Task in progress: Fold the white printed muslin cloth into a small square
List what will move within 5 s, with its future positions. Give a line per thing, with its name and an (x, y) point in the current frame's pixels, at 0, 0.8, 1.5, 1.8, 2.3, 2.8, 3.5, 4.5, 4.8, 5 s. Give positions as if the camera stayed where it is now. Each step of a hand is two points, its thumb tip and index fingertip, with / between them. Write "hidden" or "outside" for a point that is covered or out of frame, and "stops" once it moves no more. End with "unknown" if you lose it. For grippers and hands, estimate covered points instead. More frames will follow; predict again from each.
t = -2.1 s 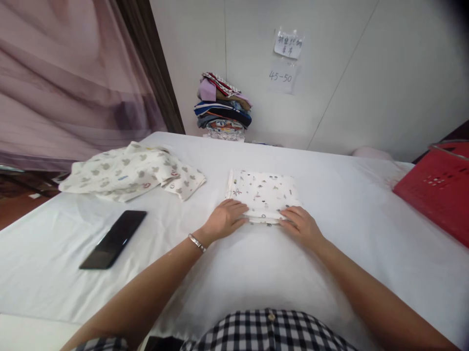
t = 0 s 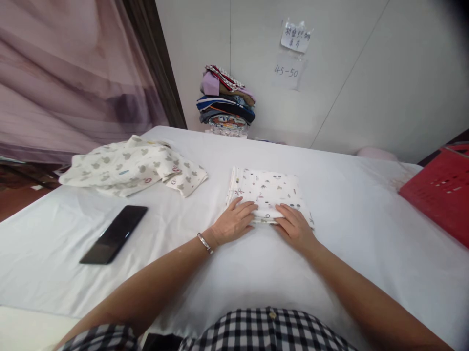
left hand: (252, 224)/(253, 221) (247, 209)/(249, 209) (240, 215)/(246, 212) (243, 219)/(246, 212) (242, 216)/(241, 217) (241, 215)/(241, 217) (241, 216)/(240, 218) (234, 208)/(236, 208) (220, 206)/(230, 202) (213, 202)/(219, 196)
right hand: (278, 225)/(274, 222) (283, 214)/(275, 209) (283, 219)/(273, 213) (277, 217)/(270, 211) (257, 201)/(254, 190) (255, 197)/(251, 184) (255, 182)/(258, 175) (250, 207)/(243, 194) (247, 209)/(239, 198) (246, 208)/(239, 199)

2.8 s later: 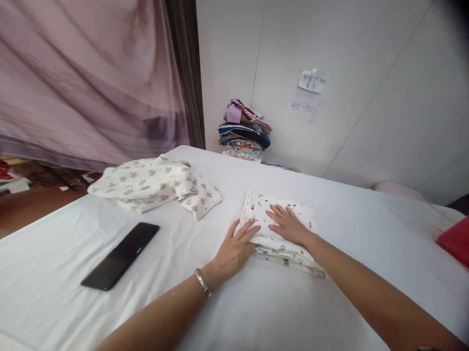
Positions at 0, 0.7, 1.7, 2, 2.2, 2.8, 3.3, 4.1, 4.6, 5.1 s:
white printed muslin cloth: (281, 229) (282, 233) (282, 224) (281, 225) (279, 226) (284, 229) (283, 229) (287, 234) stops
left hand: (255, 248)/(254, 250) (255, 249)/(253, 251) (247, 239)/(250, 239) (233, 234)/(244, 231) (226, 228)/(232, 222) (241, 227)/(241, 226) (250, 214)/(246, 223) (259, 224)/(255, 232) (280, 267)/(277, 269) (278, 255)/(285, 255)
right hand: (270, 227)/(266, 212) (270, 210)/(273, 202) (266, 240)/(258, 224) (262, 242)/(254, 227) (262, 242)/(254, 228) (327, 243)/(323, 234) (318, 238)/(315, 246) (326, 246)/(327, 237) (320, 274)/(309, 267) (313, 272)/(306, 261)

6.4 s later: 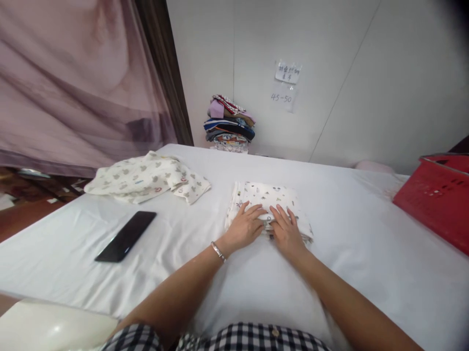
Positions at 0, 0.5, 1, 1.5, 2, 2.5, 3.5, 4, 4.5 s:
white printed muslin cloth: (268, 207) (270, 211) (271, 211) (272, 214) (271, 215) (271, 218) (268, 217) (266, 215) (264, 213)
left hand: (262, 222)/(262, 223) (265, 194)/(265, 187) (265, 194)/(264, 187) (264, 201)/(261, 194) (263, 198)/(261, 195) (260, 205)/(261, 200) (260, 208)/(260, 196) (259, 207)/(260, 196) (294, 244)/(296, 244)
right hand: (275, 227)/(270, 228) (275, 231)/(269, 234) (274, 234)/(270, 237) (260, 231)/(259, 234) (253, 232)/(250, 231) (247, 231)/(244, 233) (243, 245)/(238, 244) (303, 238)/(296, 230) (306, 235)/(298, 228)

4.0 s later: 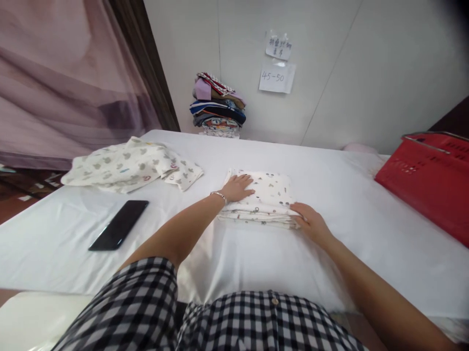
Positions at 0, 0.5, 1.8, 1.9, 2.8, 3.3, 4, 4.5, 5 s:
left hand: (253, 191)/(253, 181) (287, 221)/(289, 222) (293, 222)/(294, 224) (293, 223)/(294, 225) (295, 227)/(295, 229) (296, 227)/(295, 230) (295, 226)/(294, 229) (292, 230)/(293, 228) (250, 215)/(248, 201)
right hand: (294, 216)/(289, 209) (298, 213)/(291, 207) (284, 169)/(288, 178) (284, 169)/(288, 178) (287, 176)/(290, 183) (289, 172)/(290, 180) (290, 181)/(292, 175) (289, 188)/(290, 180) (285, 223)/(281, 204)

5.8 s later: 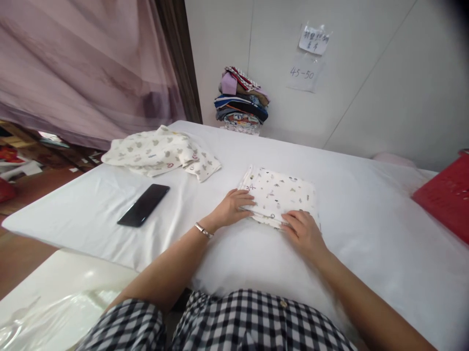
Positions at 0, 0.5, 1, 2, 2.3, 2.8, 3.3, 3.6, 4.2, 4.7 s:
left hand: (252, 214)/(255, 205) (253, 208)/(256, 207) (255, 220)/(258, 208) (251, 209)/(253, 211) (253, 217)/(256, 208) (251, 209)/(255, 207) (250, 208)/(254, 207) (249, 210)/(254, 209) (264, 221)/(265, 206) (264, 216)/(266, 218)

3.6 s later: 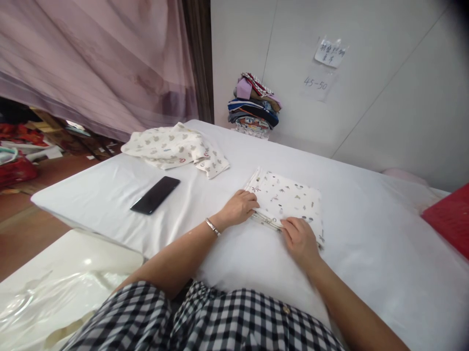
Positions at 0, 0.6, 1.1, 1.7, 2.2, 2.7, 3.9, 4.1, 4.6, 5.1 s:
left hand: (254, 209)/(258, 209) (268, 221)/(270, 207) (268, 216)/(270, 219) (268, 217)/(268, 220) (265, 215)/(268, 217) (247, 205)/(248, 208) (237, 207)/(233, 206) (241, 201)/(232, 210) (242, 205)/(236, 207) (233, 206)/(231, 209)
right hand: (284, 228)/(280, 222) (288, 222)/(285, 220) (287, 223)/(284, 220) (284, 227)/(280, 220) (285, 223)/(282, 222) (282, 225)/(282, 223) (258, 210)/(253, 198) (255, 206)/(251, 194) (259, 202)/(256, 190) (257, 205)/(252, 193)

